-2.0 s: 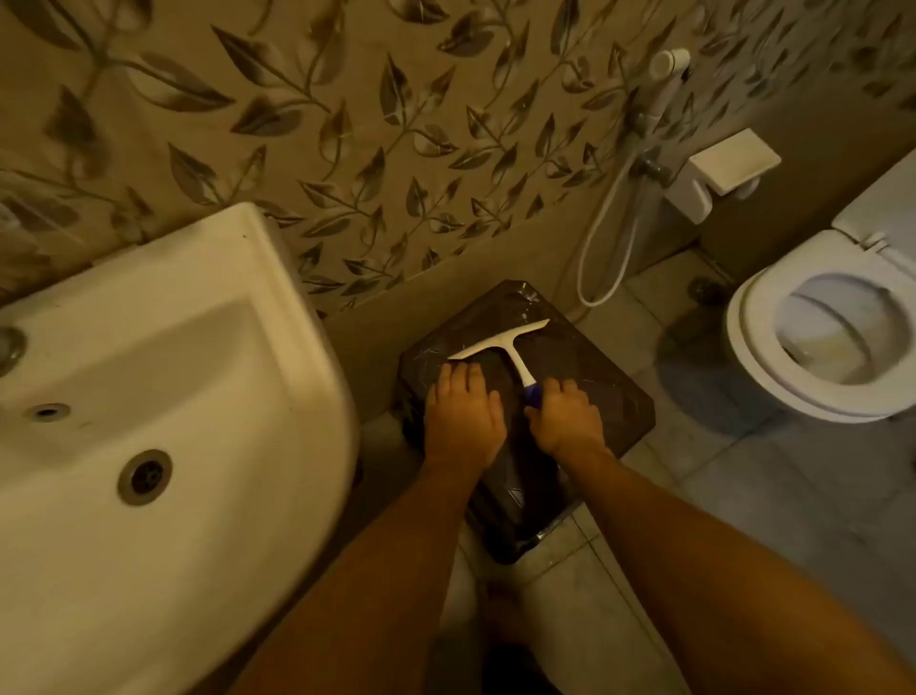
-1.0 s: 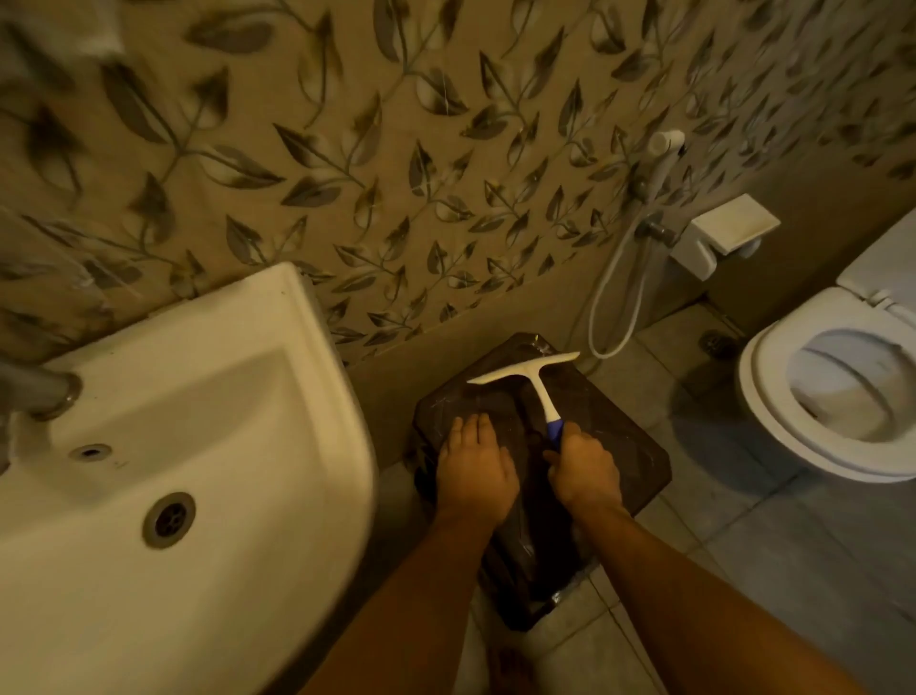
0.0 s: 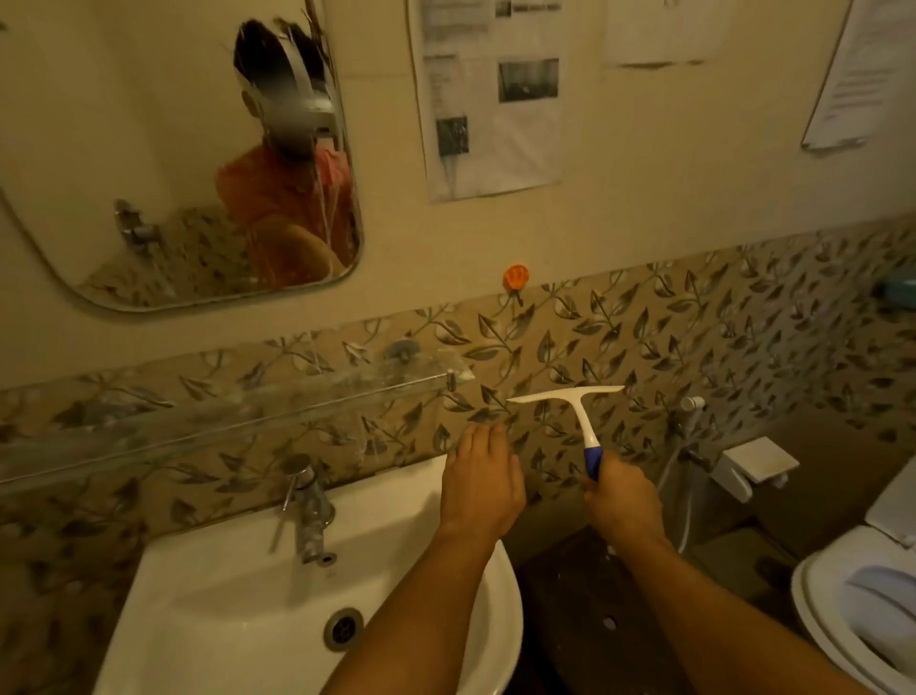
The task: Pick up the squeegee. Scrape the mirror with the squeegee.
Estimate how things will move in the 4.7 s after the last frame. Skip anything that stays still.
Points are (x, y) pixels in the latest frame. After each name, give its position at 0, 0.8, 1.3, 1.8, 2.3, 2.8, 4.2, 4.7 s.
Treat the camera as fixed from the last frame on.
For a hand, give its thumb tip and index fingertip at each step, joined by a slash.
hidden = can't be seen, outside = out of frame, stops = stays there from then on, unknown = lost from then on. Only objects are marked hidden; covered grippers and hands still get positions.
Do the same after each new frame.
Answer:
white squeegee with blue handle: (584, 421) (505, 217) outside outside outside outside outside outside
left hand: (514, 451)/(497, 426) (353, 294)/(339, 263) (105, 190)/(91, 143) (5, 101)/outside (29, 126)/outside (41, 143)/outside (58, 156)/outside (53, 154)/outside
right hand: (585, 483)/(595, 472) (494, 285)/(514, 293) (248, 78)/(286, 89) outside outside outside (186, 71)/(224, 61) outside

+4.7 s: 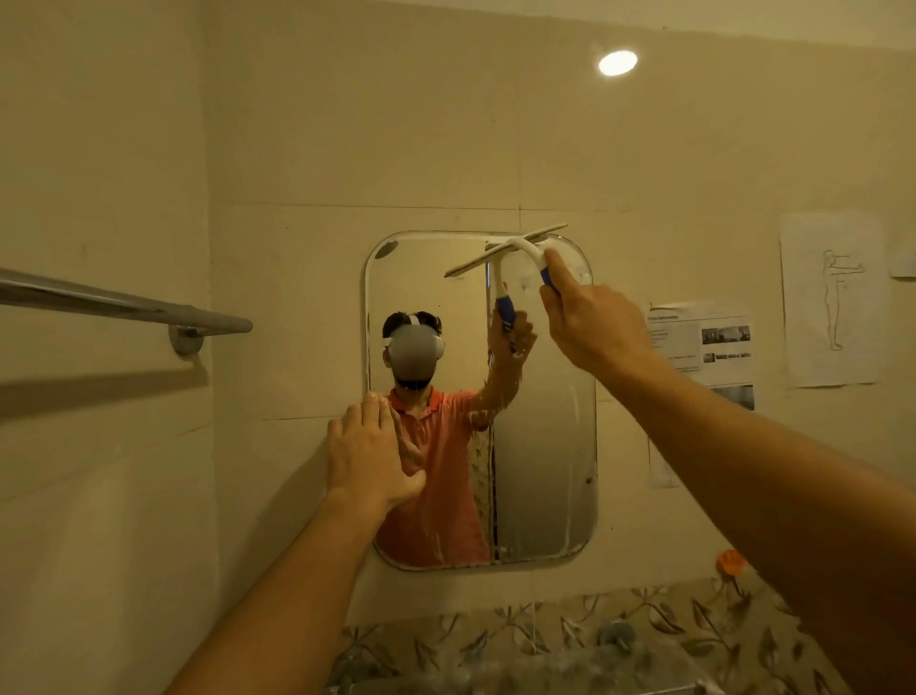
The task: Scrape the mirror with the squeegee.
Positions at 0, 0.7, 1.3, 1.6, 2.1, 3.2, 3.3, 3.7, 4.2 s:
white squeegee with blue handle: (537, 258) (574, 322) (572, 315) (500, 256) (488, 316) (422, 260) (415, 276) (410, 344) (416, 403)
left hand: (430, 462)/(380, 390) (429, 465)/(378, 390) (432, 468)/(380, 392) (428, 472)/(385, 399) (420, 472)/(380, 394) (416, 484)/(376, 398) (416, 485)/(376, 399) (418, 486)/(379, 403) (432, 524)/(392, 449)
right hand: (551, 284)/(556, 246) (585, 360)/(596, 321) (569, 345)/(579, 307) (498, 283)/(507, 230) (476, 350)/(500, 297) (411, 305)/(431, 241) (407, 326)/(425, 260) (396, 399)/(420, 336) (398, 460)/(424, 393)

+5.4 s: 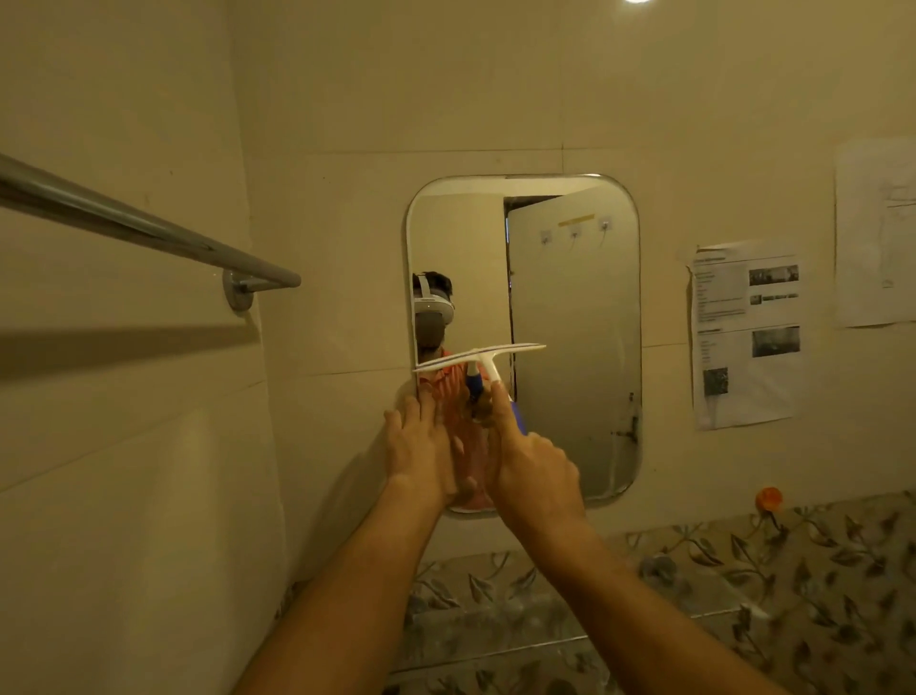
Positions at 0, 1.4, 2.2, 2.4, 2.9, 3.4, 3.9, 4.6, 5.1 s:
white squeegee with blue handle: (494, 375) (537, 297) (574, 286) (575, 333) (639, 235) (648, 248) (651, 334) (670, 258) (640, 345)
right hand: (490, 449)/(508, 372) (529, 335)/(544, 286) (570, 310)/(577, 264) (567, 369)/(584, 314) (633, 254)/(635, 218) (644, 273)/(649, 229) (645, 367)/(658, 326) (662, 275)/(670, 244) (628, 384)/(649, 343)

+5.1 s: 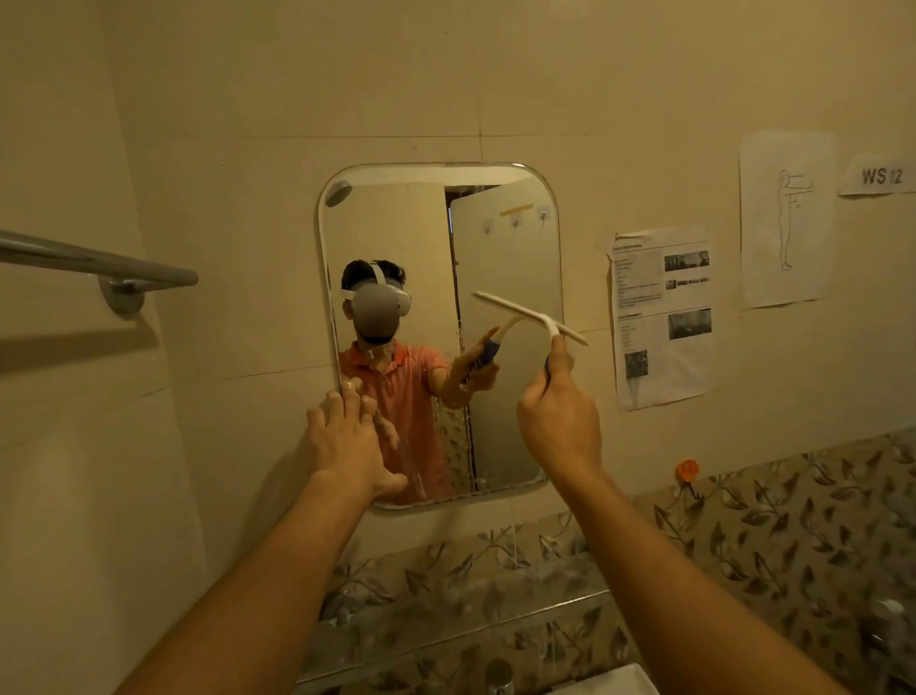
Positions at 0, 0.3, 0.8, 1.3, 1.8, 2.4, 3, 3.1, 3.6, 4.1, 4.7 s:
white squeegee with blue handle: (554, 334) (554, 397) (525, 199) (490, 233) (471, 348) (432, 265) (373, 260) (377, 296) (391, 366) (388, 250) (408, 392)
left hand: (404, 475)/(362, 392) (407, 474)/(361, 392) (410, 474)/(362, 388) (407, 474)/(362, 391) (406, 471)/(358, 387) (407, 473)/(363, 388) (398, 475)/(363, 404) (402, 474)/(366, 400) (425, 506)/(373, 424) (415, 513)/(373, 432) (416, 509)/(370, 423)
right hand: (543, 373)/(563, 331) (541, 432)/(556, 392) (518, 230)/(529, 182) (481, 261)/(489, 213) (464, 390)/(479, 332) (431, 306)/(439, 247) (376, 320)/(381, 249) (386, 360)/(385, 288) (389, 436)/(404, 360) (382, 296)/(393, 231) (415, 466)/(418, 390)

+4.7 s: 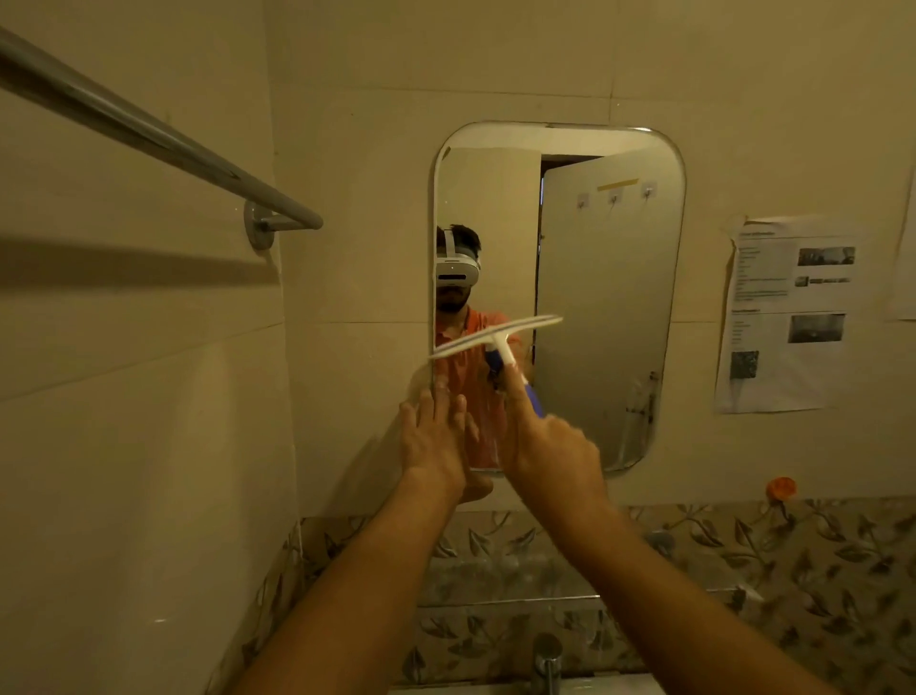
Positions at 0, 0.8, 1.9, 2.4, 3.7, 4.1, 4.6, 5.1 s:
white squeegee with blue handle: (508, 357) (510, 163) (510, 365) (555, 318) (612, 161) (643, 178) (656, 241) (643, 351)
left hand: (494, 474)/(457, 385) (488, 479)/(459, 391) (455, 427)/(448, 391) (463, 297)/(455, 255) (449, 304)/(440, 266) (448, 312)/(445, 263) (452, 309)/(448, 260) (456, 310)/(444, 272)
right hand: (506, 431)/(520, 356) (506, 202)/(520, 143) (496, 434)/(532, 364) (552, 367)/(571, 310) (638, 205)/(638, 149) (656, 229)/(667, 172) (645, 296)/(675, 246) (625, 403)/(655, 355)

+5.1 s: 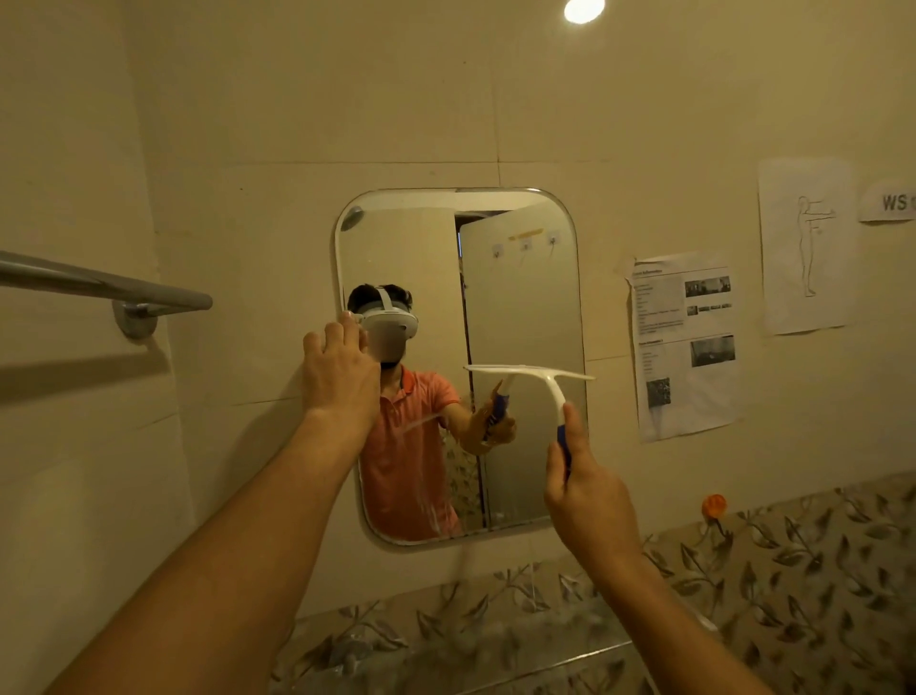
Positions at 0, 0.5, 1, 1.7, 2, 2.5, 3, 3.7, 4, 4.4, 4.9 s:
white squeegee with blue handle: (560, 397) (536, 225) (503, 283) (508, 424) (574, 327) (591, 359) (597, 461) (597, 500) (603, 387) (587, 446) (560, 529)
left hand: (373, 375)/(357, 338) (373, 375)/(357, 345) (370, 386)/(356, 329) (373, 391)/(357, 335) (366, 378)/(355, 319) (384, 388)/(361, 335) (379, 381)/(357, 330) (380, 387)/(359, 341) (369, 396)/(352, 331) (376, 394)/(355, 329) (377, 395)/(356, 327)
right hand: (551, 452)/(571, 400) (537, 246)/(543, 202) (488, 323)/(512, 267) (503, 467)/(516, 411) (573, 344)/(575, 322) (590, 381)/(601, 344) (595, 498)/(607, 458) (598, 531)/(605, 494) (604, 416)/(617, 382) (581, 481)/(601, 442) (547, 564)/(571, 531)

